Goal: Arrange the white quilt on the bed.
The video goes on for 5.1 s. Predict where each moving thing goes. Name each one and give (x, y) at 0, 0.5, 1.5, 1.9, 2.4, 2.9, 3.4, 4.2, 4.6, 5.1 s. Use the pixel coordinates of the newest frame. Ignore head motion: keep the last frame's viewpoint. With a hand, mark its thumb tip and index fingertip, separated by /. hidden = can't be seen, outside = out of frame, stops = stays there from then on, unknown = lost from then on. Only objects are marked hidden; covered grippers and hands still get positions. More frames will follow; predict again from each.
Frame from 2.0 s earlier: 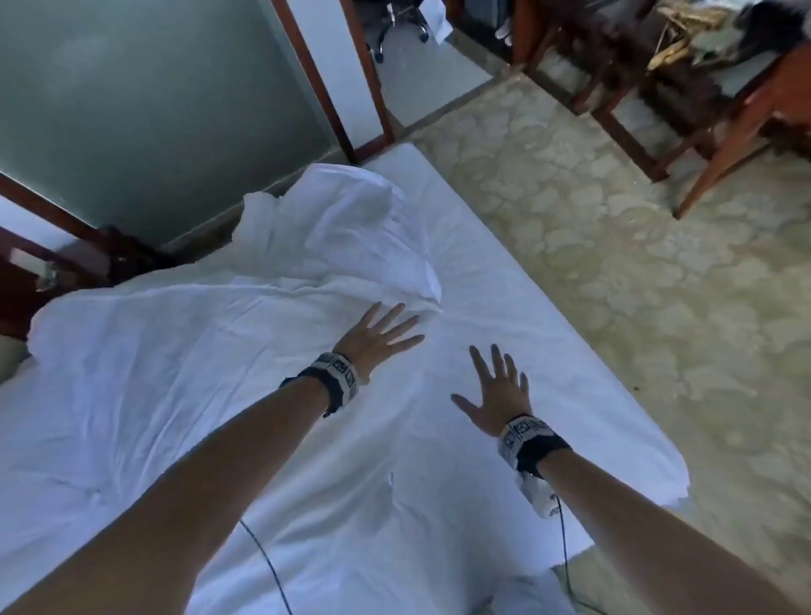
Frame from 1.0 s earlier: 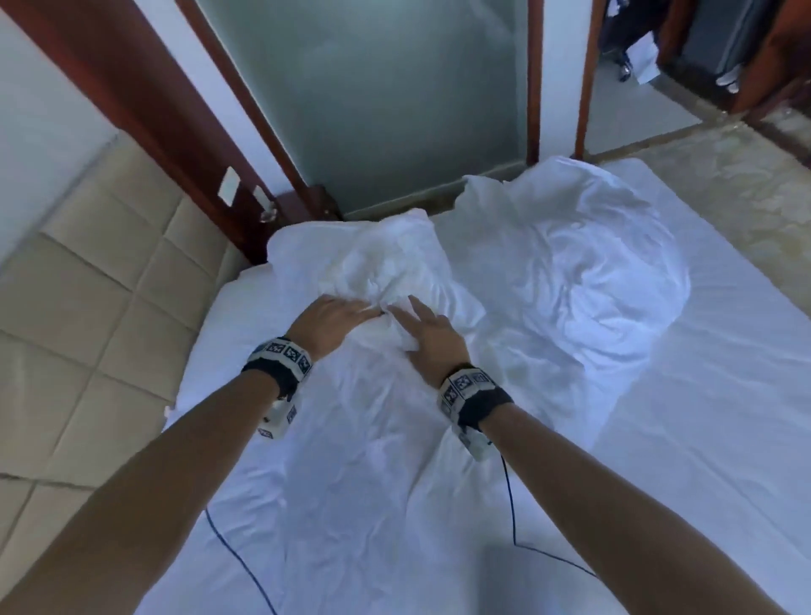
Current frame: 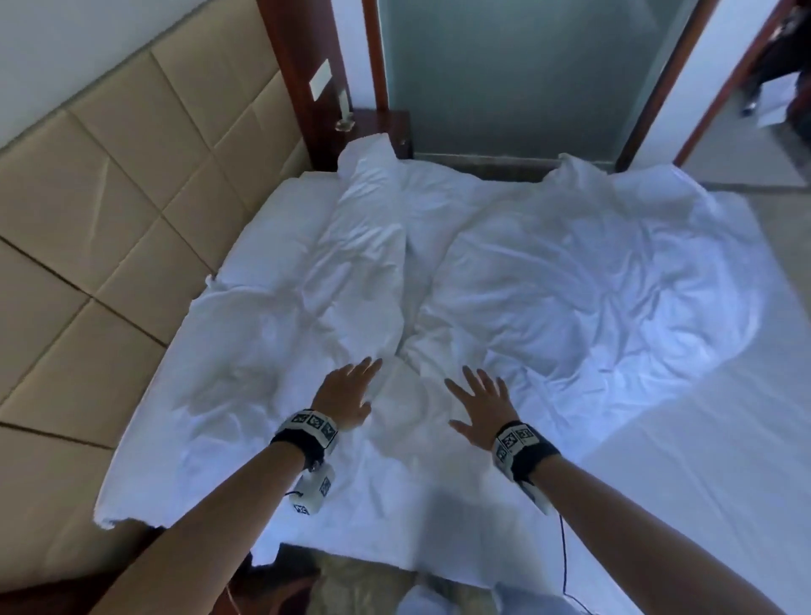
white quilt: (456, 323) (456, 323) (485, 293) (493, 298) (508, 310) (551, 348) (543, 341) (694, 348) (776, 386) (781, 431)
left hand: (371, 403)/(380, 358) (486, 369)/(479, 321) (557, 321)/(568, 255) (688, 386)/(685, 309) (703, 356)/(661, 295) (746, 496)/(760, 485) (674, 384)/(673, 338) outside outside outside
right hand: (451, 418)/(449, 376) (553, 368)/(543, 322) (652, 337)/(634, 326) (754, 542)/(733, 498) (790, 431)/(786, 383) outside (711, 370)/(681, 312) outside outside outside

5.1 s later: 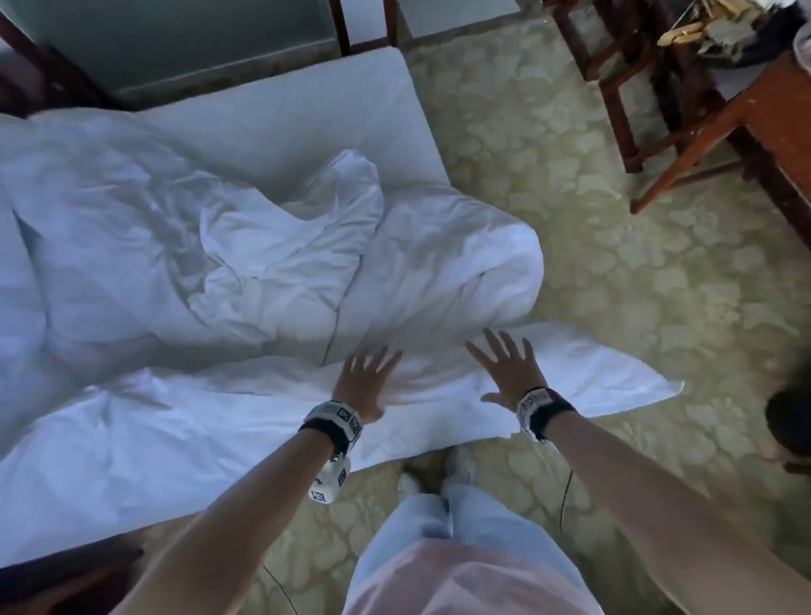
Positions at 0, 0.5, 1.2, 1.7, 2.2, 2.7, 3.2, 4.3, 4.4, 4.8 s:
white quilt: (215, 311) (248, 342) (218, 353) (218, 353) (218, 353) (218, 353) (218, 353) (247, 90) (253, 33) outside
left hand: (380, 410)/(396, 351) (381, 577)/(410, 541) (467, 417)/(464, 364) (522, 316)/(494, 268) (469, 223)/(432, 191) (442, 185)/(396, 181) (345, 179)/(311, 227) outside outside outside
right hand: (481, 401)/(472, 341) (505, 516)/(497, 505) (546, 404)/(530, 354) (594, 289)/(564, 251) (540, 165)/(504, 150) (454, 118)/(418, 128) (315, 175)/(278, 189) outside outside outside

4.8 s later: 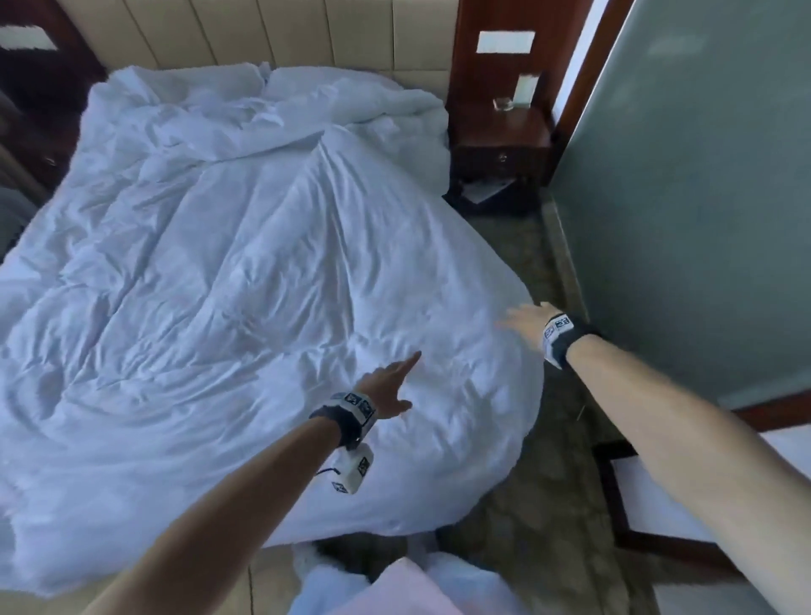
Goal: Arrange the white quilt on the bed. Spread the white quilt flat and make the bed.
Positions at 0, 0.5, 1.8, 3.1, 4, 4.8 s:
white quilt: (253, 285) (253, 285) (258, 356) (223, 251) stops
left hand: (411, 402)/(420, 348) (306, 472)/(316, 416) (275, 586)/(290, 571) (507, 290)/(501, 240) (448, 81)/(441, 44) (371, 55)/(353, 34)
right hand: (521, 337)/(500, 321) (383, 454)/(368, 411) (363, 612)/(375, 589) (571, 271)/(568, 234) (501, 63)/(498, 38) (410, 57)/(392, 41)

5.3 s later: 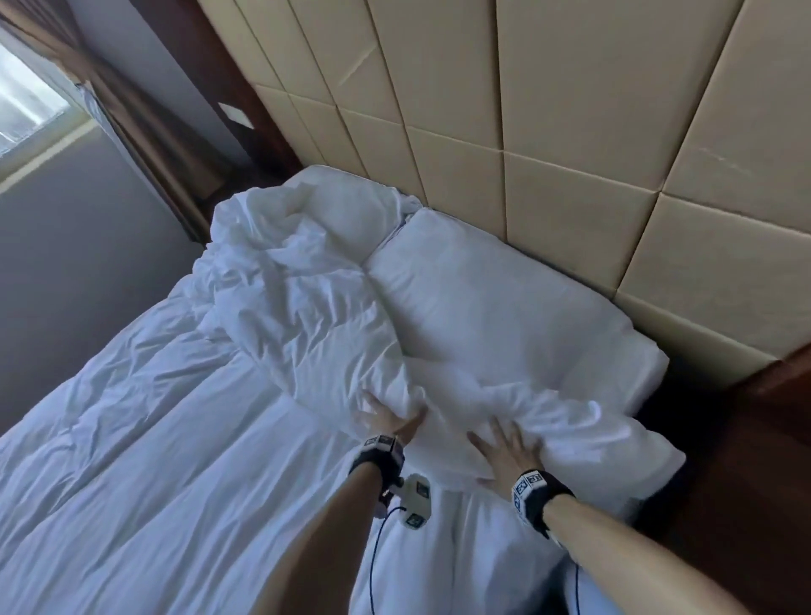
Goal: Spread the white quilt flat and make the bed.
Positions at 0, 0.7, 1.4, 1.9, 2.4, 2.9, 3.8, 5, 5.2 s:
white quilt: (241, 431) (307, 363) (314, 511) (339, 540) (357, 520) (83, 536) stops
left hand: (423, 406)/(364, 391) (463, 284)/(440, 250) outside/(488, 580) outside outside/(637, 585) outside unknown
right hand: (479, 482)/(473, 428) (596, 241)/(591, 236) (621, 591)/(559, 523) (665, 493)/(647, 497) (708, 509)/(684, 492) (433, 600)/(400, 541) unknown

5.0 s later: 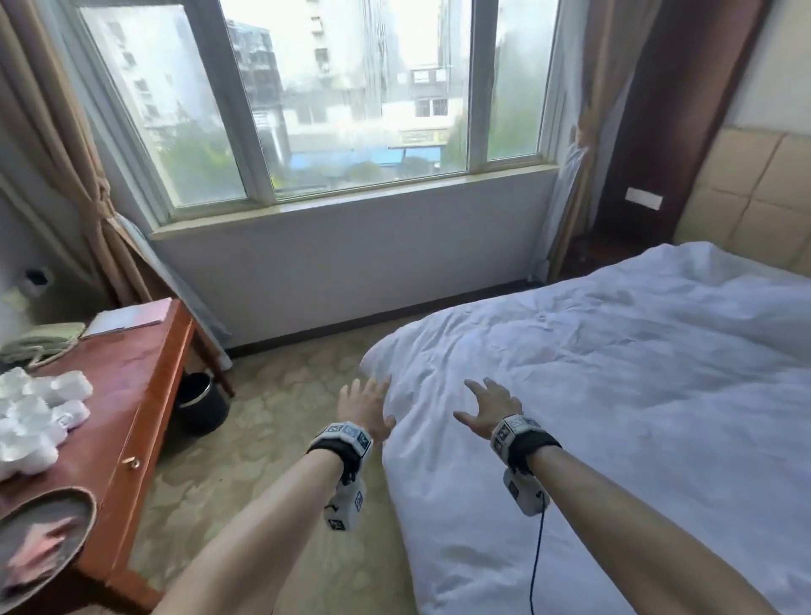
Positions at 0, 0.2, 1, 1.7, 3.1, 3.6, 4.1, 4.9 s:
white quilt: (621, 399) (621, 399) (621, 399) (621, 399) (437, 261) (749, 484) stops
left hand: (393, 414)/(388, 373) (360, 353)/(357, 319) (373, 253)/(385, 235) (400, 255)/(417, 247) (380, 275)/(382, 281) (407, 231)/(419, 235) (469, 184)/(483, 174) (587, 167)/(604, 157)
right hand: (454, 412)/(466, 381) (414, 357)/(428, 335) (392, 276)/(414, 271) (390, 280)/(409, 285) (375, 297)/(369, 293) (400, 246)/(410, 251) (475, 188)/(489, 189) (589, 177)/(605, 180)

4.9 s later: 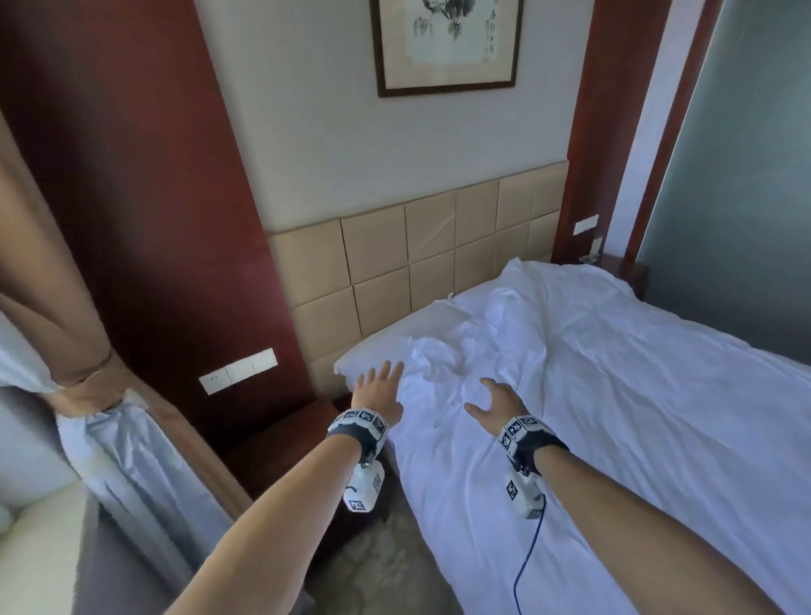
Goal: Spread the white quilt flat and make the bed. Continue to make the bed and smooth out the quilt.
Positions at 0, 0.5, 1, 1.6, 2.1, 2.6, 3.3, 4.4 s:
white quilt: (608, 406) (608, 406) (608, 406) (494, 348) (430, 306) (656, 494) stops
left hand: (397, 402)/(400, 359) (390, 318)/(397, 293) (397, 320)/(416, 301) (401, 328)/(415, 331) (297, 300)/(303, 305) unknown
right hand: (466, 404)/(483, 381) (435, 332)/(456, 321) (418, 332)/(445, 334) (417, 358)/(425, 353) (315, 327)/(306, 321) (348, 332)/(356, 329) (568, 367)/(596, 367) unknown

